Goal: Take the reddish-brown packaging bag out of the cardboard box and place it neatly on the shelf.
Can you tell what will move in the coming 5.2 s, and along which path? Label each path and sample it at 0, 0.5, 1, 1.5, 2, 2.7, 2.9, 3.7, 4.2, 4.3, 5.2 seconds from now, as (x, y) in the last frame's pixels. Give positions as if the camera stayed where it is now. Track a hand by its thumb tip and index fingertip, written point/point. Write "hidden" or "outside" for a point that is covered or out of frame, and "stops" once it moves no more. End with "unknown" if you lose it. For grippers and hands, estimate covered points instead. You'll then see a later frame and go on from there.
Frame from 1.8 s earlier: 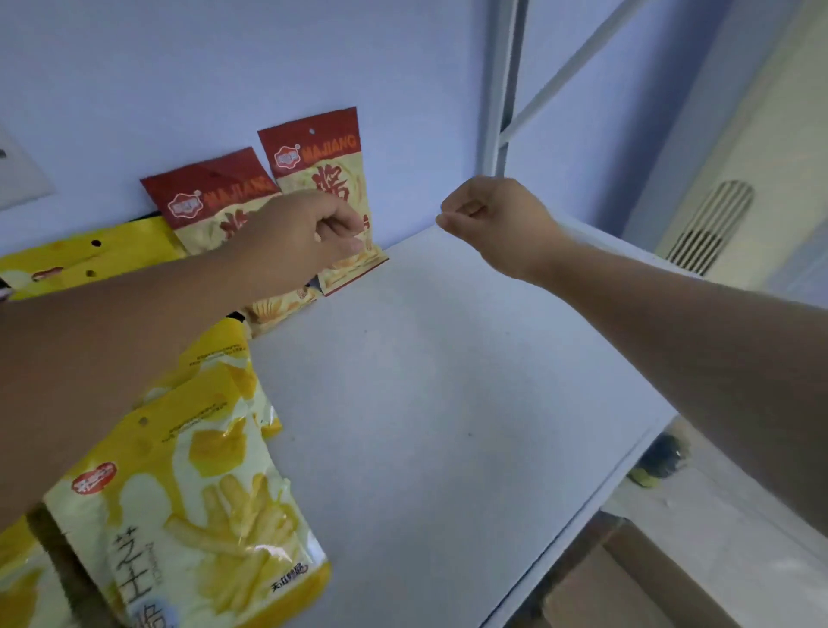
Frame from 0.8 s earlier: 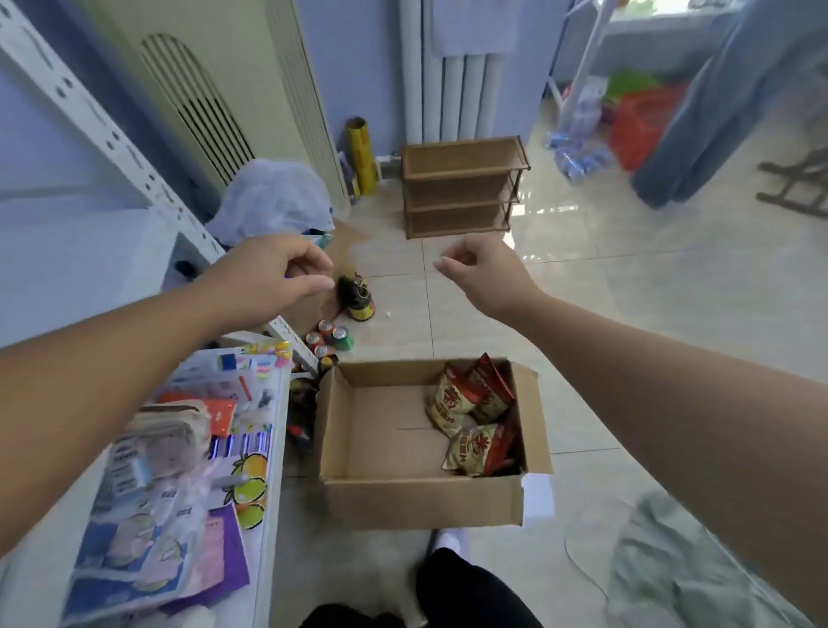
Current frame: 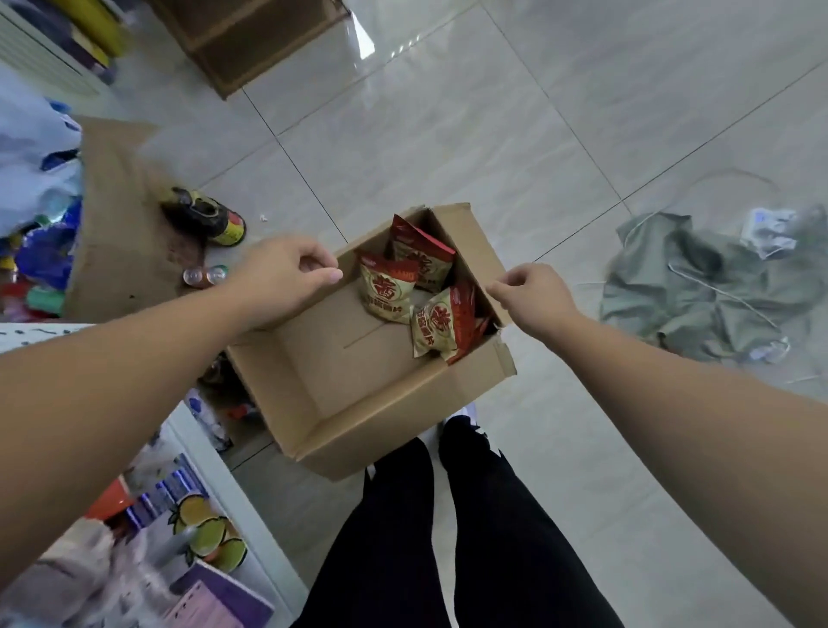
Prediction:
red-brown and cream Majiang chip bag: (387, 287) (387, 287) (394, 287) (391, 277) (371, 254) outside hidden hidden hidden hidden hidden
red-brown and cream Majiang chip bag: hidden (464, 297) (464, 297) (452, 299) (455, 260) hidden hidden hidden hidden hidden hidden
left hand: (338, 273)/(333, 273) (385, 278)/(381, 262) (390, 275)/(391, 254) (385, 259)/(382, 260) (357, 231)/(350, 232) unknown
right hand: (491, 285)/(496, 298) (475, 317)/(485, 332) (469, 321)/(478, 333) (468, 299)/(471, 314) (467, 239)/(476, 243) unknown

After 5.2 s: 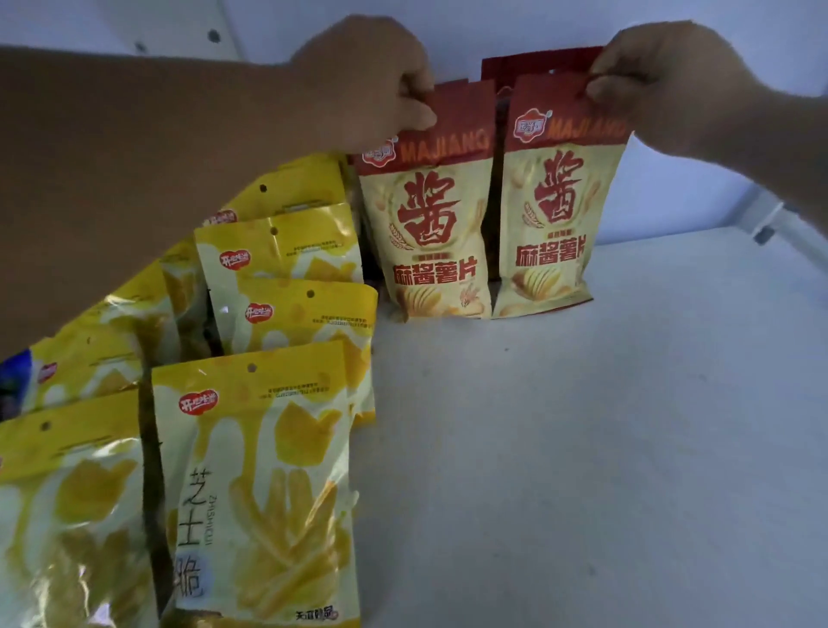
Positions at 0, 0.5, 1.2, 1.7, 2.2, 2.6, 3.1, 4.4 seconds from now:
red-brown and cream Majiang chip bag: (431, 207) (433, 205) (405, 263) stops
red-brown and cream Majiang chip bag: (556, 194) (544, 195) (531, 222) stops
left hand: (438, 108)/(426, 92) (438, 124)/(427, 76) (551, 254)/(561, 208) (814, 625)/outside unknown
right hand: (599, 87)/(596, 97) (586, 87)/(587, 81) (684, 274)/(702, 246) outside unknown

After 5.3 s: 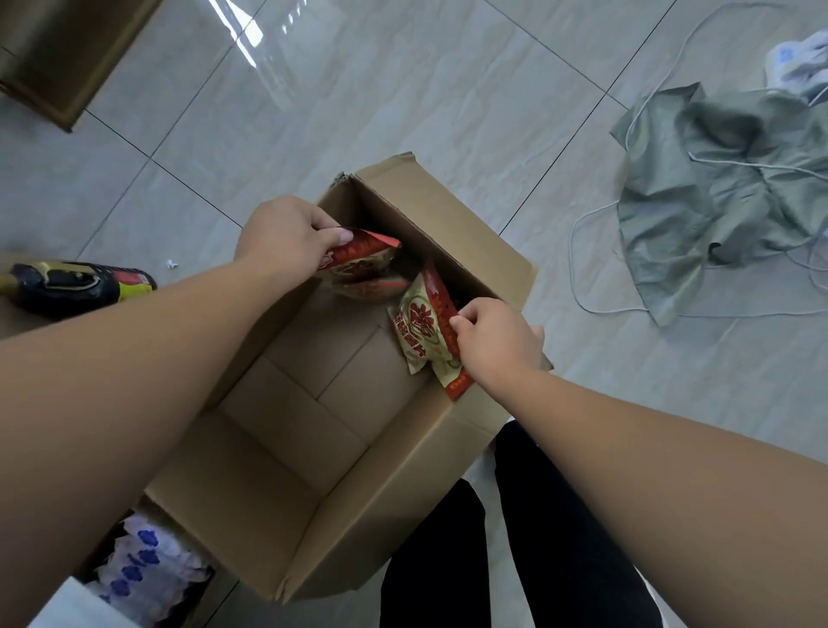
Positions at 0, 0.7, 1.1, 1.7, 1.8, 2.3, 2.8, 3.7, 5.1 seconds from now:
red-brown and cream Majiang chip bag: (360, 256) (323, 270) (113, 195) hidden hidden hidden hidden hidden hidden
red-brown and cream Majiang chip bag: (428, 324) (460, 255) (437, 129) hidden hidden hidden hidden hidden hidden
left hand: (348, 230)/(344, 240) (281, 221)/(273, 247) unknown
right hand: (461, 306)/(459, 327) (512, 230)/(515, 254) unknown

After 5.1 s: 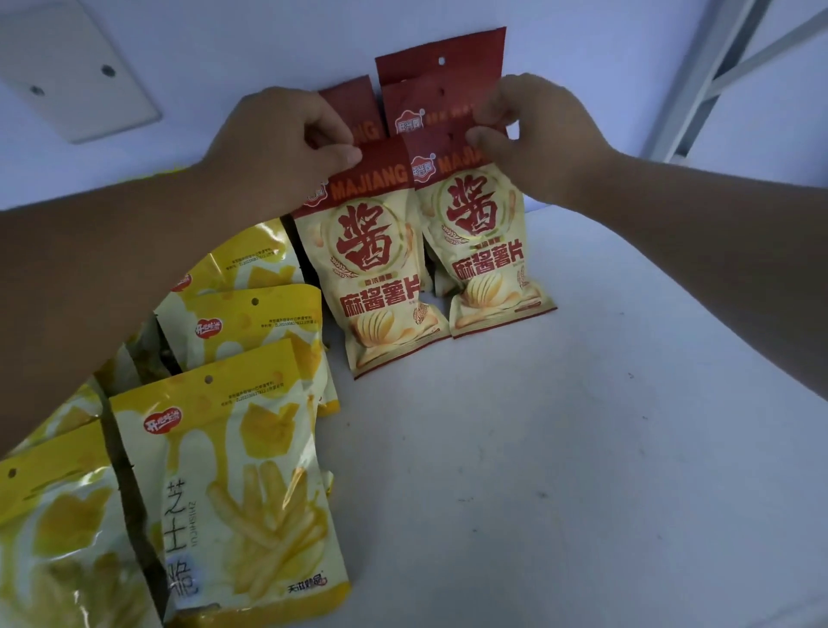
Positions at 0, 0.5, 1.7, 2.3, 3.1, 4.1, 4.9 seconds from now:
red-brown and cream Majiang chip bag: (369, 249) (377, 340) stops
red-brown and cream Majiang chip bag: (479, 223) (517, 272) stops
left hand: (359, 146)/(351, 140) (525, 254)/(523, 228) unknown
right hand: (475, 128)/(485, 121) (623, 259)/(634, 247) unknown

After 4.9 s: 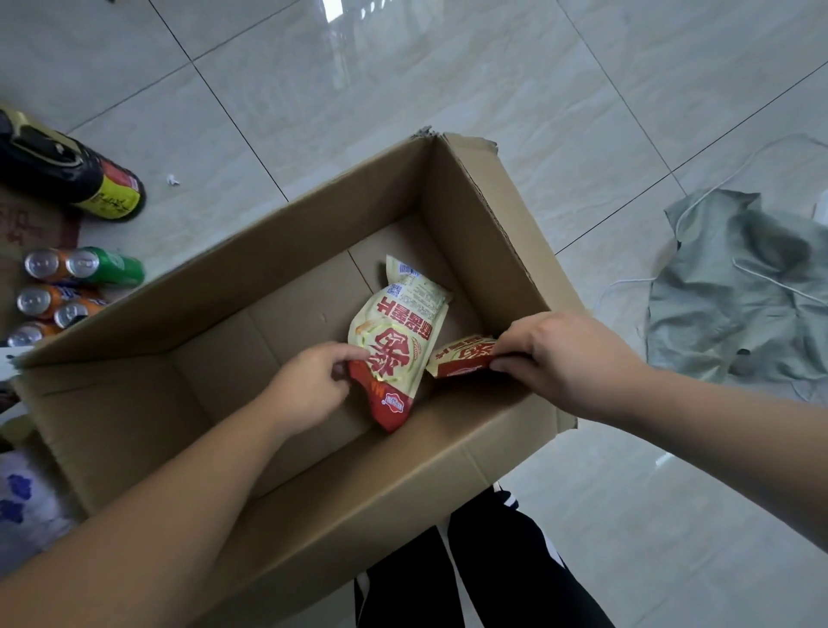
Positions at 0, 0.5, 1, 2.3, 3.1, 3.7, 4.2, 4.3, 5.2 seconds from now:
red-brown and cream Majiang chip bag: (396, 342) (354, 336) hidden hidden hidden hidden hidden hidden hidden
red-brown and cream Majiang chip bag: (466, 356) (512, 305) hidden hidden hidden hidden hidden hidden hidden
left hand: (349, 384)/(368, 357) (352, 295)/(333, 319) unknown
right hand: (493, 359)/(491, 362) (541, 290)/(567, 306) unknown

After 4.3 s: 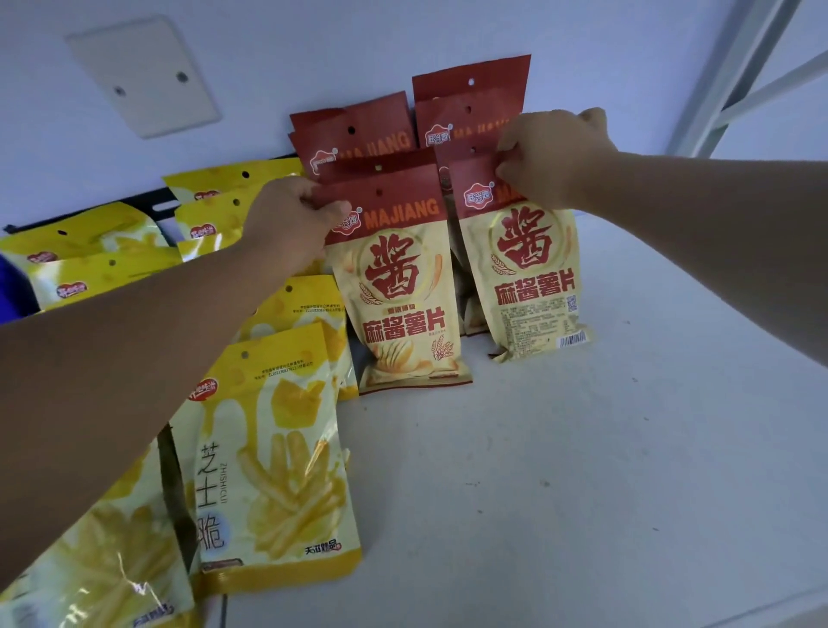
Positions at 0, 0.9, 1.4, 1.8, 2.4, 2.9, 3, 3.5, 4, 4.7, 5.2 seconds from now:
yellow cheese crisp bag: (265, 460) (268, 462) (280, 425) (284, 405) (274, 411) (281, 415) stops
yellow cheese crisp bag: (103, 550) (103, 550) (103, 550) (103, 550) (109, 526) (103, 507) (108, 488) (78, 467) (58, 492) stops
left hand: (349, 199)/(340, 199) (236, 542)/(172, 423) (273, 522)/(227, 420) (282, 498)/(235, 402) (133, 594)/(54, 512) outside/(18, 549) (86, 625)/(27, 534) (44, 586)/outside outside outside outside
right hand: (510, 157)/(506, 156) (296, 419)/(316, 391) (285, 406)/(308, 346) (285, 399)/(308, 328) (240, 533)/(251, 454) outside/(137, 520) (100, 596)/(140, 502) (111, 550)/(152, 479) outside outside outside

